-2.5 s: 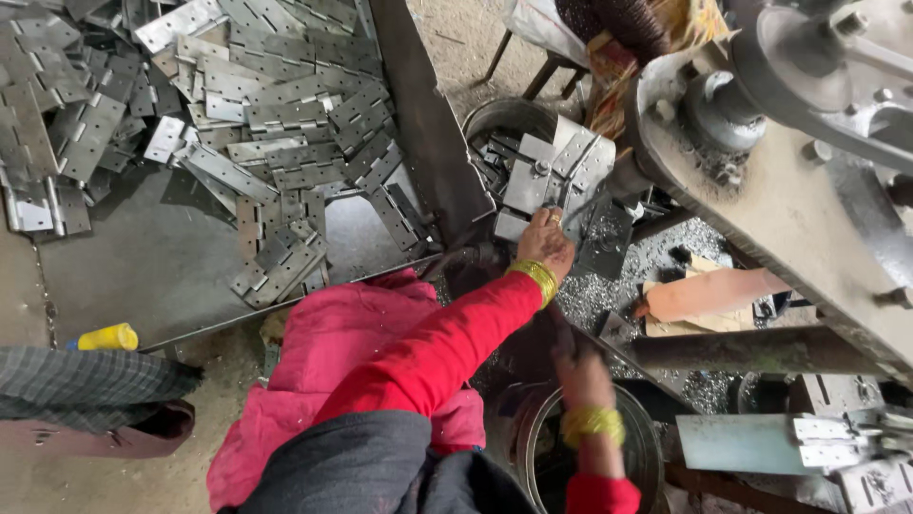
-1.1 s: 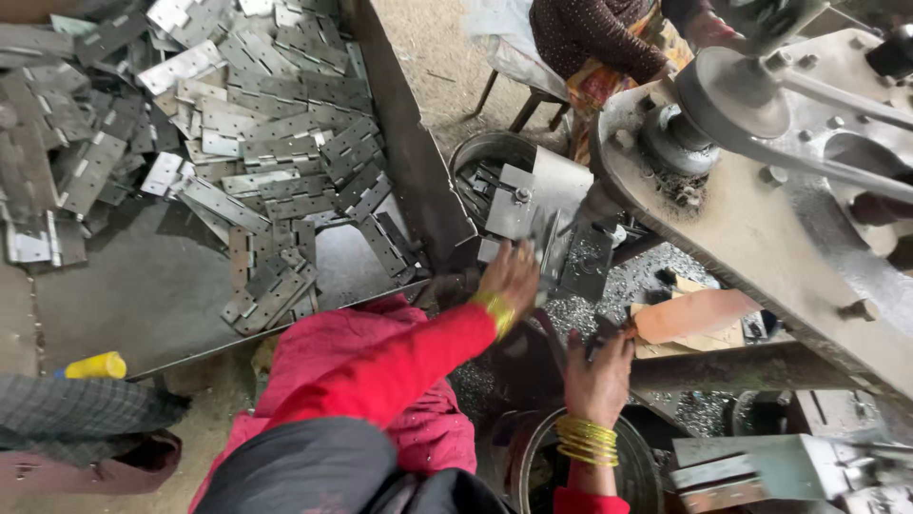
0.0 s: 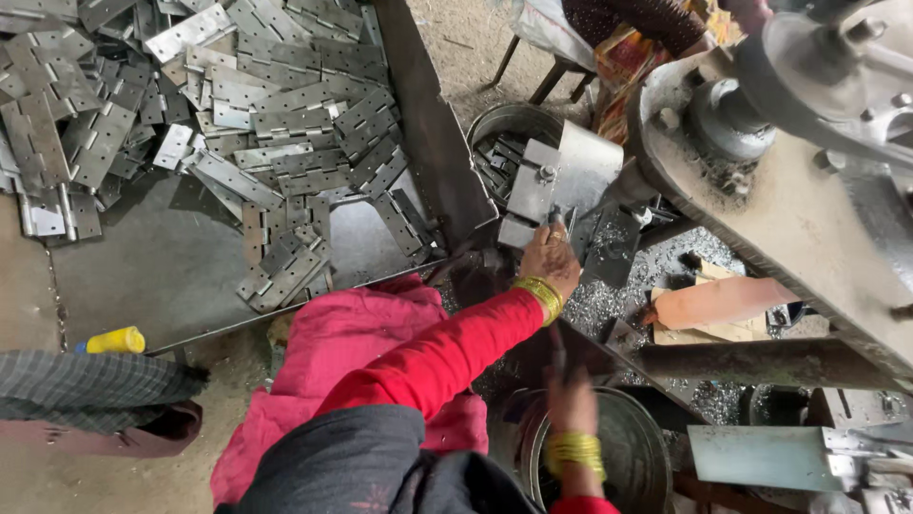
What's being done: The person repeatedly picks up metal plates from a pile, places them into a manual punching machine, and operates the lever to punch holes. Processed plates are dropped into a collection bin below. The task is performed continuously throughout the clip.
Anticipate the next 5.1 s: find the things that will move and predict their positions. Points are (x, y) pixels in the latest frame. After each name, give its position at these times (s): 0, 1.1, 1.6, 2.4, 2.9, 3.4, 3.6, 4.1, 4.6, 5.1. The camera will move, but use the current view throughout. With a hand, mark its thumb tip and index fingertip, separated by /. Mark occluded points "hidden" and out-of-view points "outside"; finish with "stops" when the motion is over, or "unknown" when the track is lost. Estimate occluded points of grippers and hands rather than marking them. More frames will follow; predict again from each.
dark metal machine lever: (556, 351) (556, 352) (552, 352) (594, 319) (585, 308) (575, 311) (588, 330) (579, 329) (559, 347) (561, 348)
steel hinge plate: (559, 228) (564, 195) (575, 181) (584, 182) stops
steel hinge plate: (290, 276) (290, 276) (290, 276) (339, 246) (347, 257) (465, 273) (565, 271) (565, 238) (566, 229) (568, 229)
left hand: (561, 261)/(553, 254) (547, 192)/(560, 190) (583, 202)/(579, 193) (331, 238)/(325, 240) (330, 264)/(320, 254) (453, 249)/(462, 234) (573, 292)/(575, 289) (561, 288)/(562, 274) (557, 269)/(552, 262) (557, 279)/(550, 276)
right hand: (551, 361)/(576, 357) (545, 368)/(559, 375) (541, 374)/(554, 385) (638, 319)/(648, 318) (611, 316)/(631, 322) (588, 316)/(614, 318) (587, 330)/(612, 323) (583, 337)/(611, 333) (547, 368)/(563, 372) (551, 366)/(571, 368)

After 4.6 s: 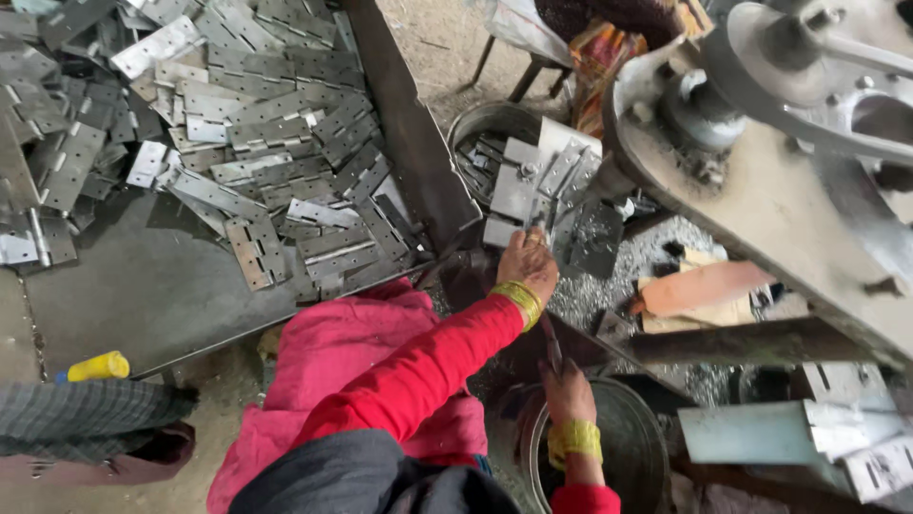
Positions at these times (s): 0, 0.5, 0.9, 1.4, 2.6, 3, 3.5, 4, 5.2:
dark metal machine lever: (551, 343) (553, 344) (565, 318) (562, 332) (548, 343) (542, 352) (564, 322) (565, 322) (552, 338)
steel hinge plate: (568, 171) (568, 171) (568, 171) (568, 172) (574, 139) hidden hidden hidden hidden
steel hinge plate: (551, 226) (552, 225) (551, 224) (554, 222) (555, 186) (566, 175) (544, 247) (558, 223) (544, 222)
left hand: (544, 266)/(539, 258) (544, 275)/(537, 273) (544, 267)/(539, 268) (543, 266)/(540, 267) (553, 210)/(553, 214) (558, 202)/(550, 198) (527, 282)/(536, 267) (560, 248)/(556, 237) (544, 256)/(538, 249)
right hand: (540, 364)/(556, 367) (545, 362)/(564, 363) (560, 338)/(582, 344) (554, 352)/(568, 347) (535, 365)/(548, 369) (534, 369)/(549, 374) (590, 309)/(636, 305) (583, 319)/(608, 315) (545, 353)/(559, 358)

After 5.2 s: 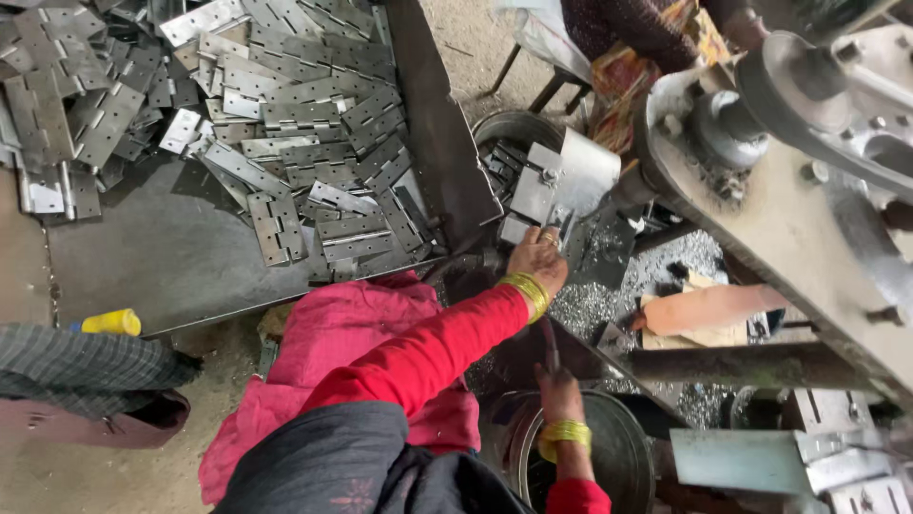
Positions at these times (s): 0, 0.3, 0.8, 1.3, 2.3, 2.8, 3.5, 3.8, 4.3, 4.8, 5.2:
dark metal machine lever: (551, 346) (544, 352) (546, 352) (542, 355) (576, 314) (562, 318) (557, 327) (559, 328) (561, 333) (560, 339) (550, 345)
steel hinge plate: (556, 228) (565, 211) (574, 200) (579, 185) stops
steel hinge plate: (354, 238) (354, 238) (354, 238) (354, 238) (369, 228) (495, 163) (535, 195) (545, 234) (556, 251) (557, 238) (555, 233)
left hand: (553, 262)/(548, 255) (566, 247)/(555, 231) (565, 234)/(562, 228) (565, 218)/(561, 226) (361, 229)/(362, 220) (473, 208)/(499, 189) (497, 230)/(522, 210) (522, 262)/(532, 236) (543, 284)/(548, 251) (548, 271)/(549, 245) (548, 270)/(548, 250)
right hand: (543, 359)/(556, 366) (543, 362)/(553, 371) (535, 366)/(548, 371) (527, 377)/(542, 383) (585, 342)/(612, 337) (565, 342)/(587, 342) (556, 346)/(574, 347) (559, 344)/(582, 342) (553, 345)/(577, 338) (555, 351)/(569, 349) (543, 364)/(560, 370)

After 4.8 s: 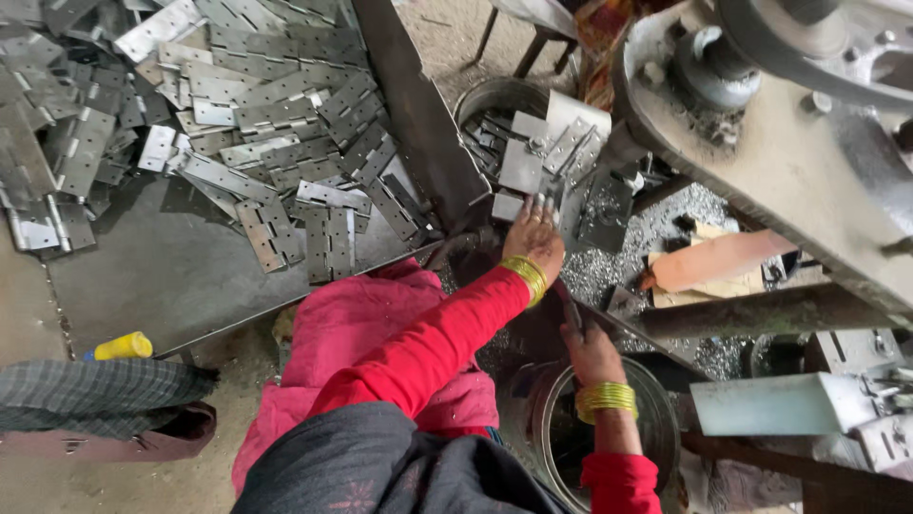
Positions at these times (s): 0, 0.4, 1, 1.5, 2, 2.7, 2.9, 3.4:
dark metal machine lever: (569, 308) (559, 316) (560, 319) (562, 318) (562, 320) (570, 289) (578, 286) (596, 307)
steel hinge plate: (573, 151) (573, 151) (573, 151) (575, 132) (587, 125) stops
steel hinge plate: (553, 207) (551, 202) (552, 200) (556, 181) (566, 165) (562, 174) (552, 215) (609, 228)
left hand: (549, 242)/(547, 215) (549, 240)/(547, 220) (547, 234)/(546, 209) (548, 221)/(542, 206) (556, 196)/(551, 174) (552, 206)/(555, 185) (541, 259)/(550, 242) (607, 249)/(623, 235)
right hand: (565, 321)/(579, 317) (554, 335)/(573, 339) (552, 334)/(570, 342) (553, 332)/(571, 338) (555, 337)/(572, 343) (586, 293)/(633, 286) (608, 262)/(648, 258) (647, 269)/(683, 261)

